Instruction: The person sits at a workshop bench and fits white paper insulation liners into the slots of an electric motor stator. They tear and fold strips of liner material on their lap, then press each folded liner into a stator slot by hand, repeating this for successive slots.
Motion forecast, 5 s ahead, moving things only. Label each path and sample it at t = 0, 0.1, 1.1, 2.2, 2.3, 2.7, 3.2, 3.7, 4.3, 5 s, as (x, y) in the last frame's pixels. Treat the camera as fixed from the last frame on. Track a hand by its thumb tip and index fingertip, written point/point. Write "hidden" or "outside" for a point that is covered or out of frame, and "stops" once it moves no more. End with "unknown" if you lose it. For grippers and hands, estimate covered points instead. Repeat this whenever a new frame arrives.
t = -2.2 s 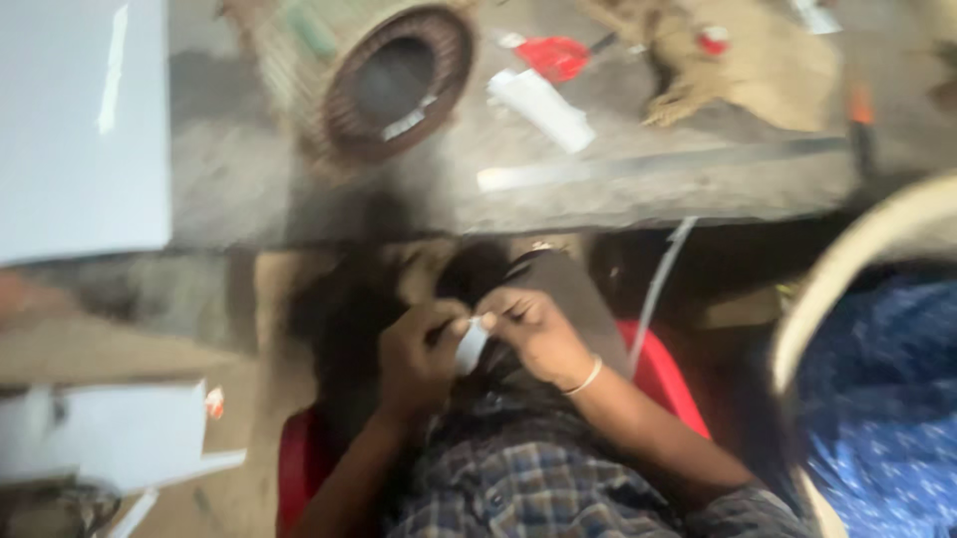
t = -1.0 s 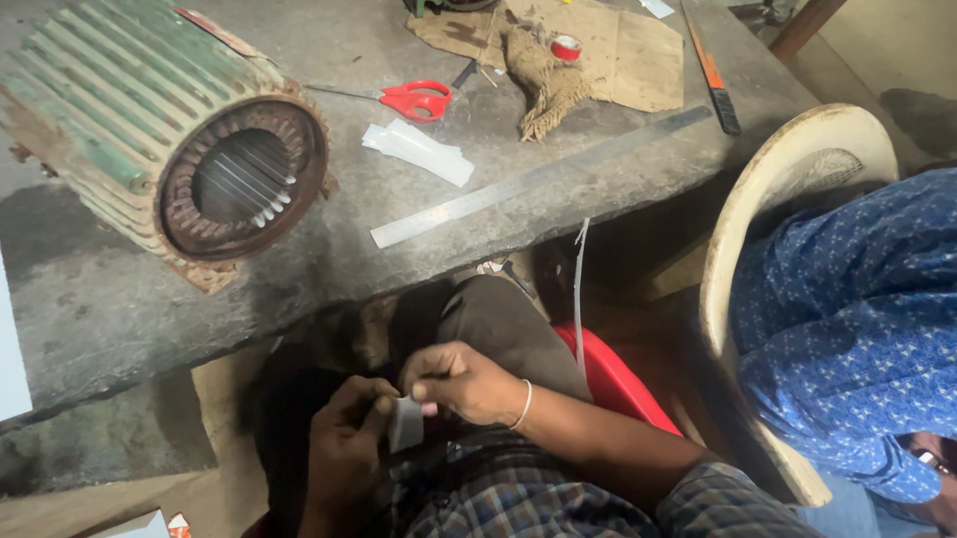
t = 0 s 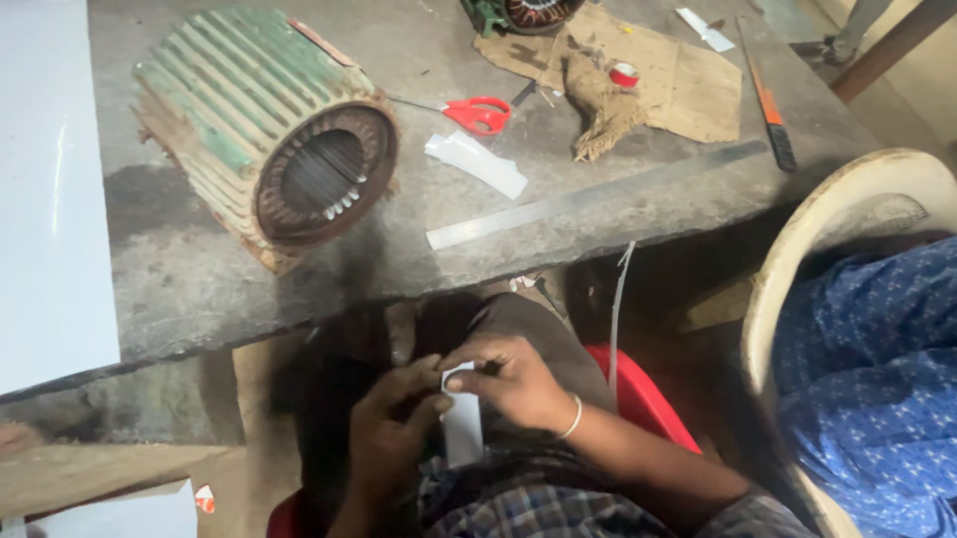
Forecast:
white paper liner: (462, 418) (457, 419) (465, 428) (458, 414) (452, 409) (453, 418) (458, 425) (452, 416) (421, 335) (390, 253)
left hand: (439, 394)/(430, 364) (440, 395)/(432, 365) (442, 398)/(439, 385) (442, 390)/(440, 380) (444, 390)/(446, 382) (440, 389)/(450, 386) (445, 402)/(449, 404) (439, 396)/(441, 395) (410, 298)/(410, 292) (442, 288)/(437, 249)
right hand: (455, 378)/(451, 363) (448, 383)/(445, 369) (462, 390)/(450, 378) (462, 376)/(461, 374) (462, 379)/(460, 378) (463, 374)/(458, 381) (460, 385)/(456, 389) (458, 382)/(456, 384) (458, 242)/(455, 202) (449, 247)/(432, 230)

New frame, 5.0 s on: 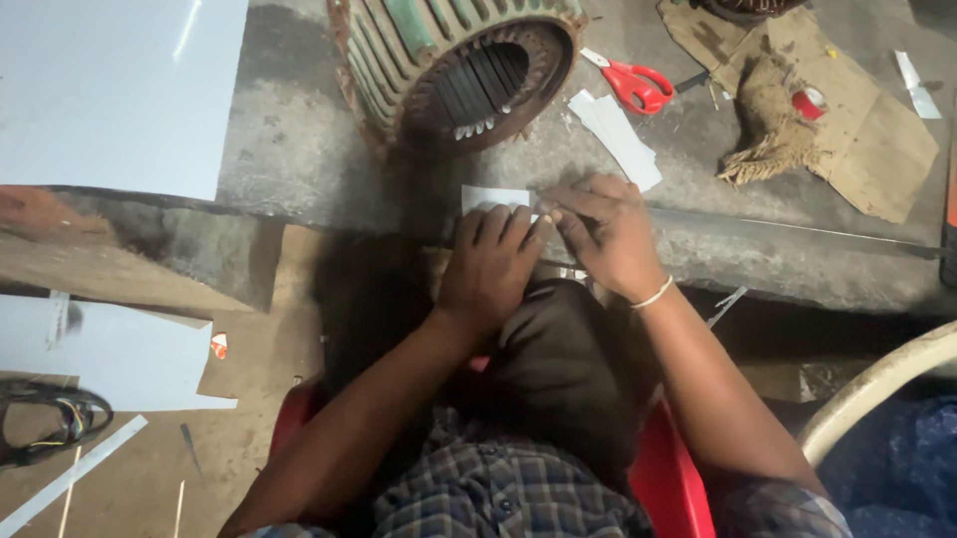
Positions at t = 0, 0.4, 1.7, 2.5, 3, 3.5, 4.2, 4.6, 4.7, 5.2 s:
white paper liner: (496, 200) (503, 201) hidden hidden (511, 217) (517, 226) (514, 224) (526, 304) (510, 342) (518, 322)
right hand: (558, 218)/(549, 195) (553, 198)/(537, 170) unknown

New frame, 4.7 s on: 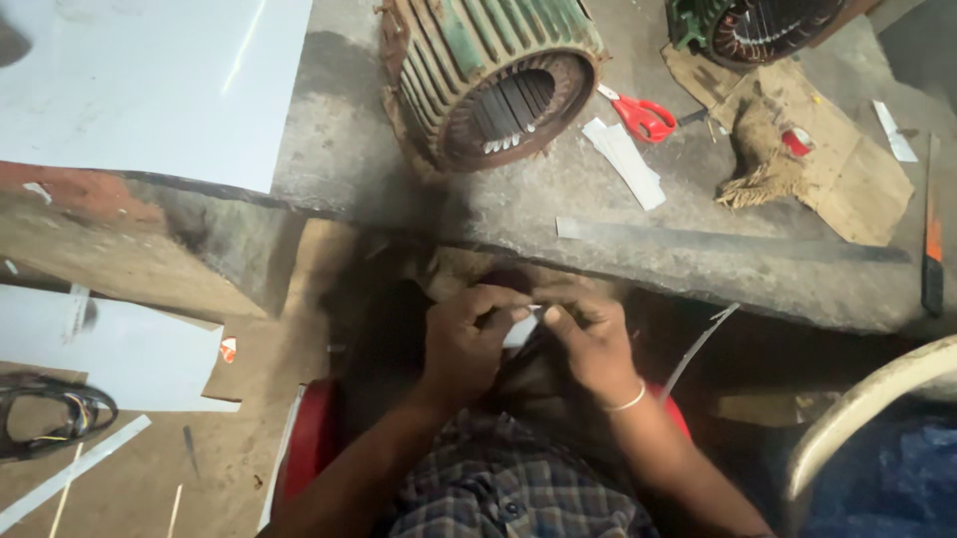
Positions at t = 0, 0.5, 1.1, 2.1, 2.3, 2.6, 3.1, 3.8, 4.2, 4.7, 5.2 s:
white paper liner: (522, 329) (531, 309) (560, 125) (557, 114) (557, 116) (557, 119) hidden hidden hidden (547, 112) (547, 112)
white paper liner: hidden hidden hidden hidden hidden hidden hidden hidden hidden (637, 150) (561, 291)
left hand: (526, 310)/(526, 298) (524, 314)/(519, 282) (499, 297)/(499, 259) (491, 294)/(499, 266) (489, 294)/(496, 270) (487, 294)/(493, 271) (483, 295)/(490, 272) (484, 305)/(488, 285) (479, 304)/(483, 286) (472, 305)/(476, 280) (509, 314)/(504, 278)
right hand: (553, 308)/(546, 296) (521, 330)/(524, 296) (566, 140)/(574, 123) (563, 144)/(561, 126) (552, 134)/(550, 112) (558, 144)/(559, 129) (556, 137)/(557, 122) (573, 141)/(561, 127) unknown

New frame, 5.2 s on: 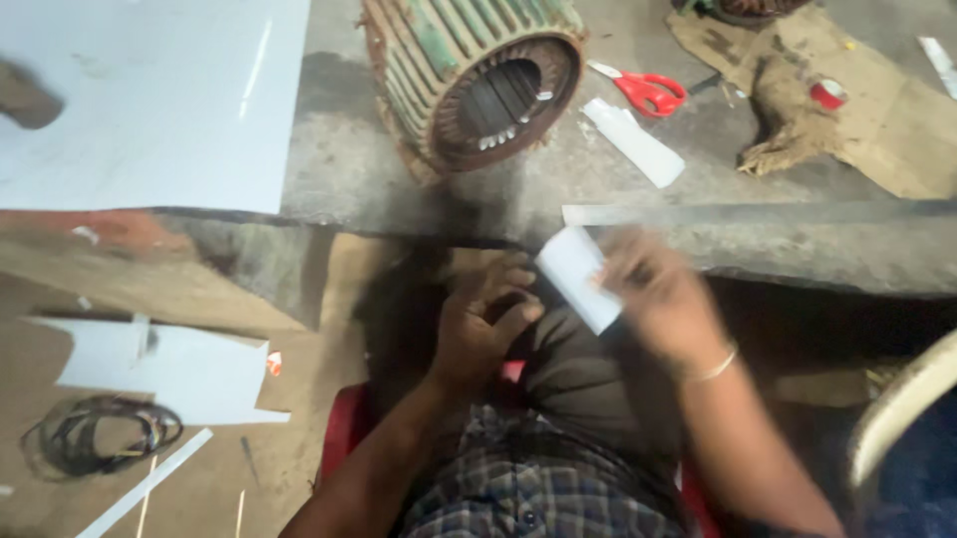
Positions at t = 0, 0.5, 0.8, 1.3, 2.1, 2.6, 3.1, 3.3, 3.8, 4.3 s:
white paper liner: (579, 278) (539, 368) (563, 367) (572, 361) (559, 354) (551, 363) (550, 368) (544, 365) (552, 357) (549, 355)
left hand: (528, 305)/(520, 270) (535, 325)/(533, 310) (555, 324)/(551, 309) (569, 322)/(571, 313) (566, 330)/(568, 326) (554, 340)/(555, 336) (555, 353)/(556, 353) (548, 340)/(547, 341) (546, 341)/(545, 342) (539, 344)/(539, 346)
right hand: (594, 272)/(600, 254) (547, 327)/(548, 316) (567, 327)/(567, 313) (583, 317)/(576, 311) (583, 325)/(576, 326) (568, 336)/(561, 337) (562, 343)/(558, 340) (562, 348)/(554, 347) (564, 331)/(557, 335) (558, 337)/(553, 338)

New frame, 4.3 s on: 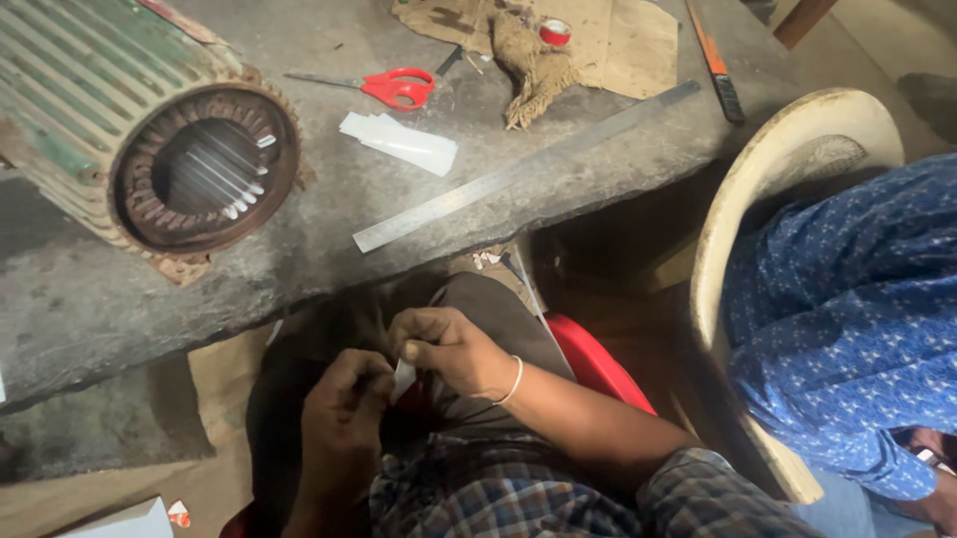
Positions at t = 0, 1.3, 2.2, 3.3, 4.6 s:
white paper liner: (402, 380) (411, 402) (419, 395) (415, 361) (421, 369)
left hand: (387, 375)/(389, 377) (383, 372)/(376, 357) (396, 368)/(386, 358) (410, 350)/(409, 338) (409, 355)/(411, 352)
right hand: (402, 360)/(401, 361) (406, 366)/(396, 352) (409, 355)/(410, 353) (422, 333)/(421, 332) (431, 334)/(432, 341)

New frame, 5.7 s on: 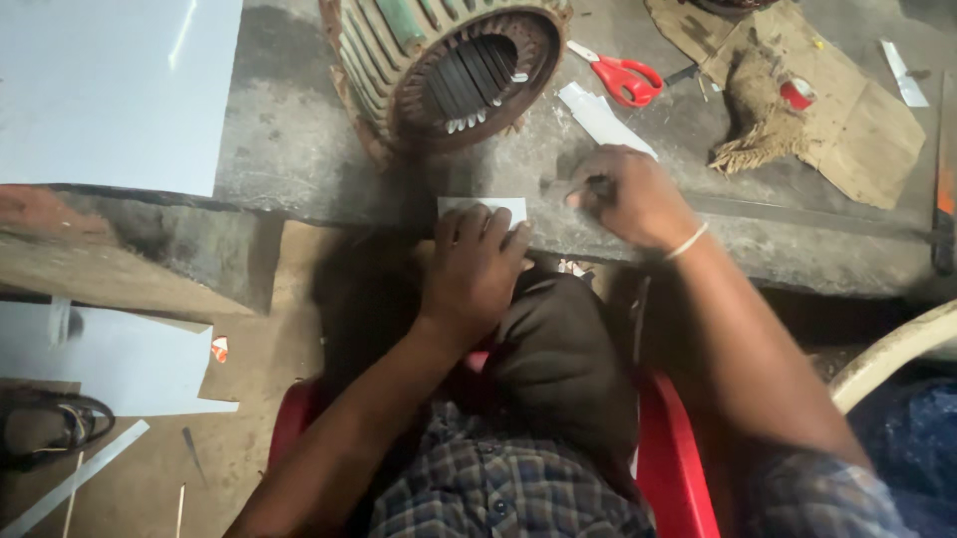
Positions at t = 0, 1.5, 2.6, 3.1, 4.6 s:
white paper liner: (481, 211) (499, 203) (500, 205) (483, 202) (512, 311)
steel ruler: (763, 217) (698, 181) (735, 217) (695, 208) (724, 212)
left hand: (525, 261)/(523, 228) (517, 246)/(517, 206) (504, 242)/(509, 218) (521, 252)/(532, 214) (505, 275)/(500, 263)
right hand: (571, 201)/(574, 183) (556, 217)/(545, 194) (579, 190)/(574, 167) (545, 217)/(533, 193) (520, 283)/(512, 271)

